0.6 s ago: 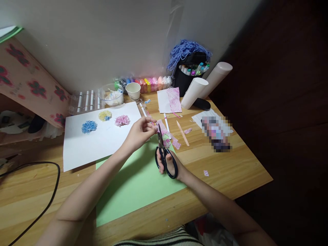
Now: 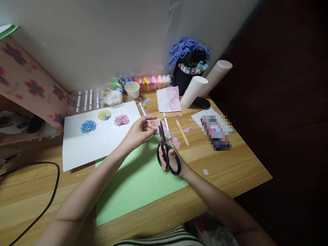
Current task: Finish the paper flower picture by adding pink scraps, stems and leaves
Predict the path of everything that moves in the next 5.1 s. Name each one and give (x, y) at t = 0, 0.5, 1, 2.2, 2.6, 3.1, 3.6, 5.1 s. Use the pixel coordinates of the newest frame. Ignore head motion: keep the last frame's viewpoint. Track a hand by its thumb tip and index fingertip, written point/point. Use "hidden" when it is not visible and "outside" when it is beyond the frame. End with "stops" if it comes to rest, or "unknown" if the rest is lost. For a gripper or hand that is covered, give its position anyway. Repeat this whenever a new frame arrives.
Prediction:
black-handled scissors: (166, 148) (181, 137) (180, 136) (186, 132) (186, 132) (186, 132) (167, 148) (172, 148)
small pink-colored paper piece: (157, 126) (165, 140) (165, 142) hidden hidden hidden hidden hidden
short pink-colored paper strip: hidden hidden hidden (171, 136) (170, 135) (170, 136) (160, 125) hidden
left hand: (158, 130)/(157, 119) (165, 142)/(169, 131) (157, 137)/(160, 134) (169, 133)/(168, 135) (168, 132)/(167, 132) (170, 136)/(165, 137) (160, 124)/(156, 126) (156, 131)/(155, 132)
right hand: (171, 149)/(160, 155) (169, 137)/(172, 139) (170, 136)/(173, 137) (173, 135)/(176, 135) (170, 137)/(175, 136) (172, 135)/(175, 135) (175, 148)/(161, 156) (182, 129)/(166, 155)

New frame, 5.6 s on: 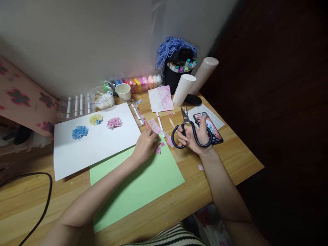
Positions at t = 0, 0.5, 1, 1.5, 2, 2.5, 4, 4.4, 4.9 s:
black-handled scissors: (188, 128) (196, 124) (187, 126) (179, 133) (165, 143) (165, 143) (186, 129) (188, 127) (178, 133)
short pink-colored paper strip: (170, 141) (173, 142) (169, 133) (162, 121) (159, 120) (160, 120) hidden hidden hidden
long pink-colored paper strip: (154, 126) (154, 126) hidden hidden hidden hidden hidden (165, 128) (160, 126)
left hand: (160, 142)/(160, 140) (173, 142)/(171, 141) (173, 136)/(165, 136) (161, 122)/(157, 125) (159, 119)/(155, 122) (161, 121)/(157, 124) (164, 134)/(165, 132) (165, 125)/(164, 127) (168, 119)/(163, 121)
right hand: (208, 112)/(183, 131) (218, 109)/(190, 125) (171, 130)/(176, 130) (186, 126)/(169, 139) (176, 141)/(161, 152) (173, 145)/(161, 153) (200, 113)/(180, 134) (201, 112)/(180, 132) (166, 136)/(166, 132)

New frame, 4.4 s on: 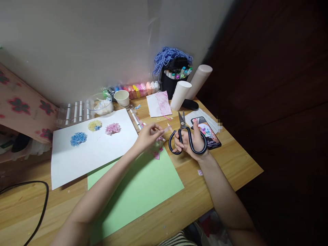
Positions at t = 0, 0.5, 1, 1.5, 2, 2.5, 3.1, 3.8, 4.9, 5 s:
black-handled scissors: (185, 133) (176, 138) (180, 137) (183, 135) (198, 131) (191, 135) (192, 135) (162, 149) stops
long pink-colored paper strip: (163, 133) (158, 131) (169, 136) (168, 133) (158, 135) (168, 137) (167, 133) (151, 125) (152, 127) (152, 128)
left hand: (163, 131)/(162, 132) (165, 124)/(161, 126) (168, 133)/(165, 136) (169, 139)/(164, 141) (157, 135)/(153, 135) (172, 144)/(167, 142) (169, 136)/(165, 136) (155, 124)/(151, 129) (155, 129)/(155, 132) (155, 130)/(156, 131)
right hand: (197, 118)/(178, 138) (164, 141)/(164, 138) (167, 137)/(170, 147) (169, 134)/(174, 140) (180, 129)/(183, 132) (169, 137)/(178, 136) (173, 134)/(180, 134) (174, 151)/(158, 157) stops

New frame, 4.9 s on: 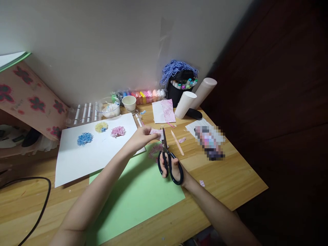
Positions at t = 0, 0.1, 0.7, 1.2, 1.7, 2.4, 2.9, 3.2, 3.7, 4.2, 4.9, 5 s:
black-handled scissors: (167, 156) (167, 155) (170, 154) (171, 153) (186, 146) (166, 158) (165, 158) (165, 158) (165, 160) (174, 154) (172, 153) (169, 154)
long pink-colored paper strip: (157, 133) (157, 134) (150, 133) (160, 131) (167, 149) (156, 132) (157, 135) (155, 134) (154, 136) hidden hidden hidden
pink-colored paper scrap: hidden hidden hidden hidden hidden hidden hidden hidden hidden (149, 141) (153, 130) (155, 128)
left hand: (161, 135)/(159, 137) (161, 136)/(160, 137) (156, 135)/(153, 133) (162, 135)/(160, 137) (167, 151)/(166, 154) (156, 131)/(153, 135) (159, 136)/(156, 139) (159, 135)/(156, 139) (156, 137)/(154, 141) (145, 138)/(144, 138) (152, 130)/(148, 133) (155, 128)/(150, 131)
right hand: (177, 161)/(161, 164) (176, 160)/(161, 164) (177, 155)/(166, 162) (189, 153)/(168, 161) (167, 146)/(177, 147) (175, 157)/(159, 168) (173, 160)/(161, 166) (172, 162)/(162, 166) (165, 155)/(161, 167) (180, 138)/(168, 162) (180, 142)/(165, 162) (178, 147)/(163, 164)

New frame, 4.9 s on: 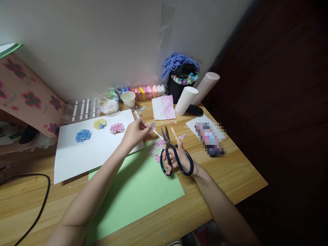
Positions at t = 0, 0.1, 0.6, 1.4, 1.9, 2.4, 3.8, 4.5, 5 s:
black-handled scissors: (171, 150) (169, 151) (166, 153) (166, 154) (165, 156) (166, 155) (167, 153) (167, 153) (170, 152)
pink-colored paper scrap: (152, 126) (154, 125) (162, 130) (156, 128) (150, 123) (156, 128) (160, 128) (160, 128) hidden
left hand: (152, 127)/(147, 130) (155, 125)/(149, 127) (162, 130)/(155, 133) (157, 124)/(153, 127) (156, 119)/(150, 126) (163, 127)/(152, 133) (165, 127)/(157, 136) (163, 128)/(155, 136) (152, 125)/(152, 123)
right hand: (180, 139)/(165, 159) (178, 144)/(162, 161) (175, 152)/(161, 162) (175, 154)/(159, 162) (181, 158)/(159, 165) (184, 155)/(161, 165) (174, 159)/(160, 162) (173, 159)/(161, 162) (182, 152)/(166, 160)

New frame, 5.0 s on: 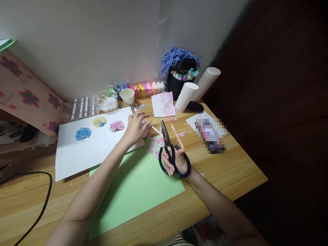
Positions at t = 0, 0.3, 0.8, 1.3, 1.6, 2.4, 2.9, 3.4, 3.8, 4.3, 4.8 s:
black-handled scissors: (170, 149) (170, 149) (166, 153) (165, 153) (165, 153) (169, 159) (173, 149) (176, 142) (178, 140) (179, 140) (174, 143)
pink-colored paper scrap: (148, 130) (160, 127) (156, 124) (158, 130) (157, 130) (153, 145) hidden hidden hidden hidden hidden
pink-colored paper strip: hidden hidden hidden hidden hidden (148, 130) (146, 130) (148, 128) (153, 132) (160, 141) (159, 142)
left hand: (152, 122)/(152, 121) (163, 131)/(164, 130) (156, 123)/(153, 126) (159, 130)/(155, 131) (159, 130)/(154, 131) (154, 143)/(152, 145) (148, 131)/(147, 127) (150, 122)/(148, 124) (154, 118)/(150, 122) (165, 127)/(162, 131) (170, 128)/(167, 134)
right hand: (183, 149)/(166, 157) (184, 148)/(166, 157) (174, 153)/(162, 163) (170, 156)/(160, 161) (165, 155)/(160, 160) (170, 145)/(165, 166) (185, 131)/(172, 155) (189, 129)/(171, 148) (169, 138)/(171, 143) (164, 145)/(170, 142) (157, 150)/(164, 143)

